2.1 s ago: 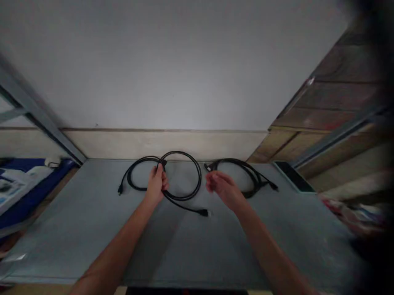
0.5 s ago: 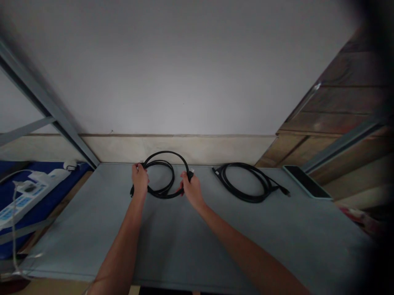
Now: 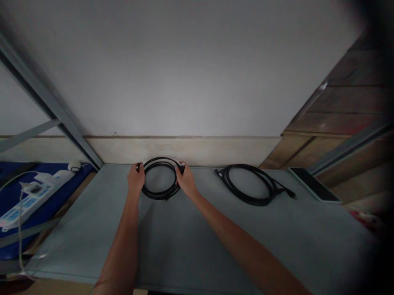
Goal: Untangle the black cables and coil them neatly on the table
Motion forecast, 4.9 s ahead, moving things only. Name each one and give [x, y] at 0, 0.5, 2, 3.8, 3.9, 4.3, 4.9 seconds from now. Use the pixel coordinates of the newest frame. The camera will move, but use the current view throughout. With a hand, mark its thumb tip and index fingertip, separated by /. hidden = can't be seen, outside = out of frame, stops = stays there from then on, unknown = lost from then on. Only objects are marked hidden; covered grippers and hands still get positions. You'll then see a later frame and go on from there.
black HDMI cable: [249, 183] [249, 183] [258, 181] [251, 183] [252, 181] [251, 174] [222, 204]
left hand: [142, 165]/[141, 164] [145, 172]/[143, 170] [201, 194]/[205, 188] [206, 198]/[211, 192] [206, 198]/[210, 192] [206, 194]/[203, 195] [188, 175]/[188, 173]
right hand: [176, 166]/[177, 163] [169, 169]/[172, 167] [234, 163]/[229, 159] [262, 169]/[260, 169] [264, 166]/[261, 167] [268, 161]/[268, 163] [231, 183]/[232, 185]

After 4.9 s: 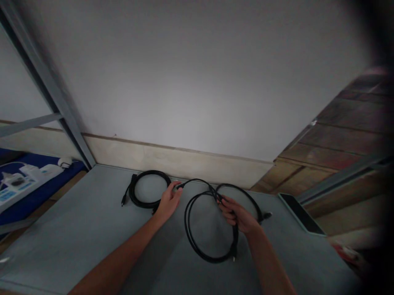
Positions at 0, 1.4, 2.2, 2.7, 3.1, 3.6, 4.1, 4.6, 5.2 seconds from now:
black HDMI cable: [211, 223] [214, 237] [213, 235] [204, 242] [193, 224] [204, 210] [202, 217] [190, 230] [193, 217]
left hand: [181, 187]/[181, 184] [161, 205]/[164, 205] [171, 212]/[177, 207] [193, 208]/[195, 208] [178, 187]/[177, 190] [165, 181]/[163, 185] [177, 190]/[178, 190] [187, 203]/[191, 203] [166, 181]/[168, 183]
right hand: [222, 201]/[223, 204] [222, 210]/[215, 209] [226, 200]/[222, 198] [204, 207]/[200, 207] [209, 199]/[203, 195] [222, 196]/[217, 191] [214, 201]/[209, 198] [198, 205]/[190, 200] [215, 200]/[209, 194]

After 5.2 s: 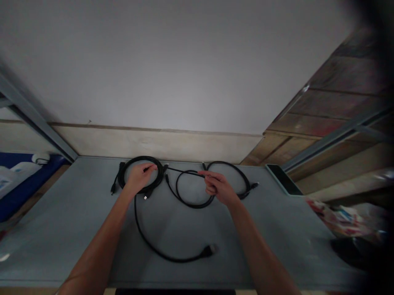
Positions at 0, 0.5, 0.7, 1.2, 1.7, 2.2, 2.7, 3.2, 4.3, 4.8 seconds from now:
black HDMI cable: [185, 197] [187, 198] [184, 201] [185, 209] [184, 206] [183, 205] [187, 210] [185, 206] [188, 210] [188, 210]
left hand: [155, 166]/[157, 168] [160, 170]/[162, 171] [166, 173]/[167, 168] [178, 182]/[182, 181] [154, 164]/[156, 164] [150, 165]/[152, 166] [172, 179]/[171, 174] [169, 181]/[169, 181] [146, 162]/[148, 159] [152, 165]/[151, 160]
right hand: [205, 178]/[199, 173] [215, 172]/[211, 167] [207, 173]/[204, 168] [195, 182]/[189, 179] [209, 175]/[202, 171] [212, 174]/[209, 170] [200, 176]/[196, 174] [203, 174]/[200, 174] [215, 175]/[209, 170] [221, 177]/[216, 174]

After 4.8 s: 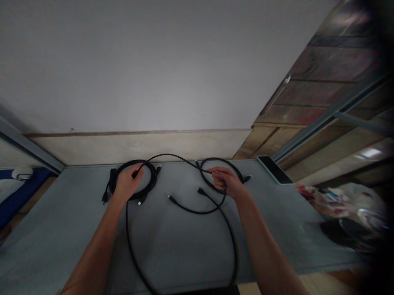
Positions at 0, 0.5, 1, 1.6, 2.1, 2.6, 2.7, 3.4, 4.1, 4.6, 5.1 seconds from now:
black HDMI cable: [183, 211] [187, 219] [183, 201] [177, 200] [183, 209] [173, 211] [173, 211] [170, 212] [166, 217] [163, 218] [161, 218]
left hand: [143, 169]/[142, 164] [170, 184]/[174, 179] [136, 165]/[138, 162] [126, 165]/[128, 162] [142, 171]/[143, 164] [156, 182]/[159, 172] [157, 182]/[160, 172] [144, 170]/[145, 164] [160, 183]/[165, 178] [165, 190]/[174, 178] [152, 173]/[154, 168]
right hand: [213, 174]/[208, 171] [203, 181]/[197, 179] [211, 175]/[204, 171] [217, 174]/[213, 169] [213, 200]/[208, 200] [203, 187]/[199, 185] [202, 185]/[199, 184] [207, 169]/[205, 168] [215, 166]/[213, 177] [204, 170]/[204, 177] [200, 195]/[199, 188]

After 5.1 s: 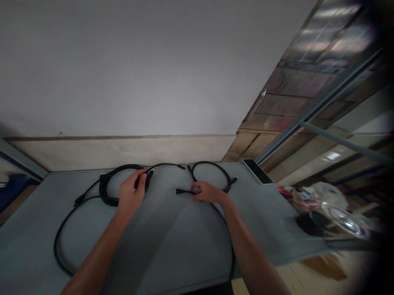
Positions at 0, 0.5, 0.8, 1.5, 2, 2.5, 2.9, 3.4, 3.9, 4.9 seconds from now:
black HDMI cable: [154, 221] [149, 222] [144, 225] [142, 227] [151, 215] [160, 213] [162, 210] [162, 215] [155, 214] [181, 214]
left hand: [146, 176]/[148, 171] [141, 175]/[143, 171] [142, 175]/[144, 171] [144, 175]/[146, 171] [105, 156]/[103, 150] [110, 141]/[113, 135] [95, 142]/[99, 135] [45, 148]/[42, 142] unknown
right hand: [192, 197]/[191, 190] [200, 172]/[198, 172] [202, 175]/[199, 170] [207, 180]/[202, 164] [209, 169]/[208, 168] [208, 170]/[206, 165] [211, 170]/[207, 165] [217, 165]/[214, 166] [220, 166]/[217, 168] [209, 173]/[206, 170]

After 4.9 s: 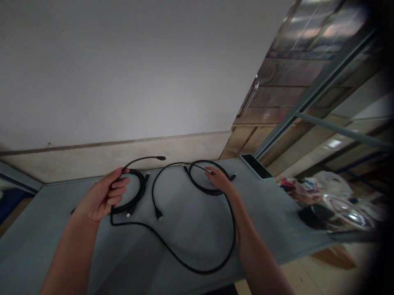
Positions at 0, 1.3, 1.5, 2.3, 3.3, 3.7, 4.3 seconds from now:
black HDMI cable: [179, 218] [180, 221] [179, 220] [176, 208] [183, 193] [181, 190] [170, 197]
left hand: [124, 171]/[128, 172] [154, 185]/[155, 187] [157, 191]/[159, 192] [150, 191]/[149, 194] [156, 188]/[158, 179] [160, 187]/[164, 188] [148, 180]/[154, 186]
right hand: [206, 173]/[203, 170] [187, 182]/[186, 186] [196, 181]/[194, 182] [223, 161]/[222, 159] [189, 185]/[184, 189] [176, 196]/[168, 198] [196, 168]/[197, 178]

